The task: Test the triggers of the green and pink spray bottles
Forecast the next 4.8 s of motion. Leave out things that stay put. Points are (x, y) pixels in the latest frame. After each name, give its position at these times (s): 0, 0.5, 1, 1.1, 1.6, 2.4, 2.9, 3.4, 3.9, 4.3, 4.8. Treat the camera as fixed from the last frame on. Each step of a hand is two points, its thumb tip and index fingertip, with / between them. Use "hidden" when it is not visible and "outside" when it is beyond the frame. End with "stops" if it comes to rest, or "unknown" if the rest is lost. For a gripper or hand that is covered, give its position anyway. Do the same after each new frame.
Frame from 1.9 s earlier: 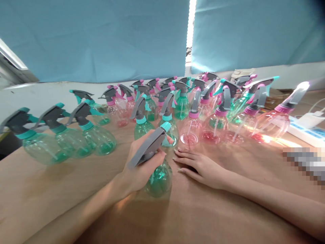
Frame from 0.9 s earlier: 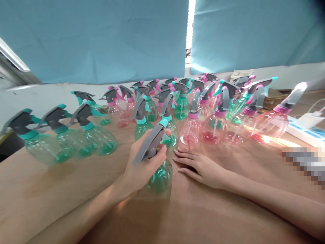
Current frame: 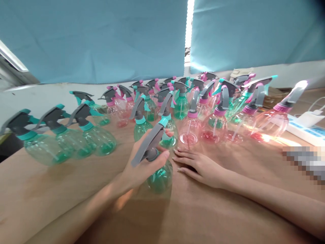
green spray bottle: (157, 163) (157, 163) (157, 163) (157, 165) (157, 164) (157, 162) (130, 163) (122, 139) (122, 133) stops
green spray bottle: (142, 126) (142, 126) (142, 126) (142, 126) (142, 126) (142, 126) (142, 126) (142, 126) (143, 131) (144, 131) (143, 135)
right hand: (180, 171)/(171, 159) (180, 171)/(171, 160) (180, 171)/(171, 160) (180, 171)/(172, 160) (180, 171)/(172, 159) (180, 170)/(171, 159) (169, 161)/(165, 154) (145, 137)/(149, 124) (137, 133)/(146, 125) (135, 134)/(146, 128) (136, 140)/(146, 135)

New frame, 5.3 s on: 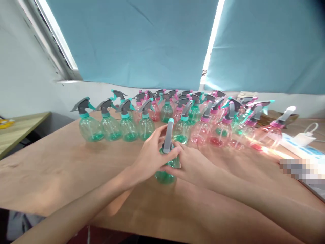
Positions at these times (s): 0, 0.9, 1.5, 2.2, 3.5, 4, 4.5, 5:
green spray bottle: (167, 158) (181, 148) (177, 142) stops
left hand: (178, 148)/(171, 128) (187, 138)/(192, 130) (184, 133)/(190, 125) (181, 134)/(185, 133) (183, 133)/(189, 124) stops
right hand: (162, 167)/(170, 156) (194, 159)/(188, 150) (192, 162)/(185, 150) stops

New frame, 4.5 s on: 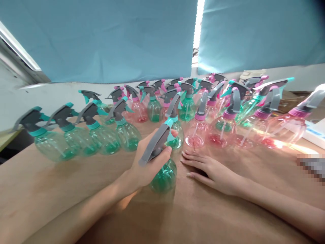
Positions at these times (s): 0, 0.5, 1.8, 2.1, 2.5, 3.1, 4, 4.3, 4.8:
left hand: (169, 148)/(177, 134) (169, 148)/(177, 135) (171, 149)/(178, 135) (170, 149)/(178, 134) (170, 148)/(178, 134) (170, 148)/(178, 135) (171, 151)/(179, 139) (167, 151)/(174, 146) (170, 149)/(177, 137)

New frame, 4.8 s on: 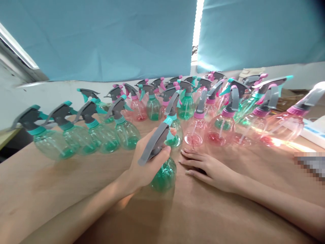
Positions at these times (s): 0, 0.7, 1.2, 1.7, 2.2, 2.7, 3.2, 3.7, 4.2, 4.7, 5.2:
left hand: (169, 147)/(175, 135) (168, 147)/(176, 132) (168, 146)/(176, 131) (168, 147)/(177, 133) (166, 151)/(171, 149) (170, 146)/(176, 135) (169, 147)/(176, 132) (171, 145)/(178, 127) (173, 149)/(175, 130) stops

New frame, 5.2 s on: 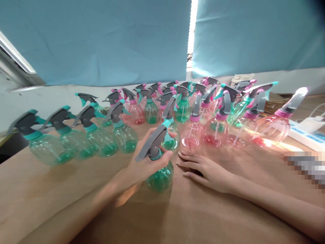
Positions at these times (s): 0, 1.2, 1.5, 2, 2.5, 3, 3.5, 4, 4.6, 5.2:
green spray bottle: (157, 163) (160, 165) (161, 166) (147, 167) (145, 136) (147, 133) (146, 129) stops
green spray bottle: (171, 127) (171, 127) (171, 127) (171, 127) (171, 127) (171, 127) (171, 127) (169, 129) (176, 165) (177, 171)
right hand: (186, 176)/(176, 164) (183, 185)/(176, 160) (168, 190)/(167, 155) (144, 185)/(152, 161) (146, 148)/(149, 130) (148, 142)/(151, 127) (163, 138)/(164, 133) (161, 133)/(172, 117) (166, 177)/(179, 153) (183, 204)/(181, 163)

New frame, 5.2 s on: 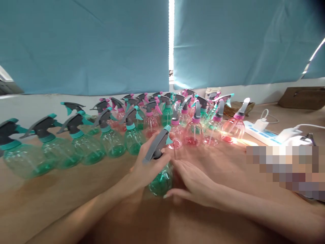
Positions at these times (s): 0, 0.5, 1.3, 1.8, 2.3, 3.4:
green spray bottle: (160, 168) (150, 160) (150, 159) stops
left hand: (166, 154)/(172, 142) (159, 146)/(165, 134) (157, 147)/(163, 139) unknown
right hand: (166, 198)/(164, 162) (167, 187)/(162, 163) (168, 183)/(163, 163) stops

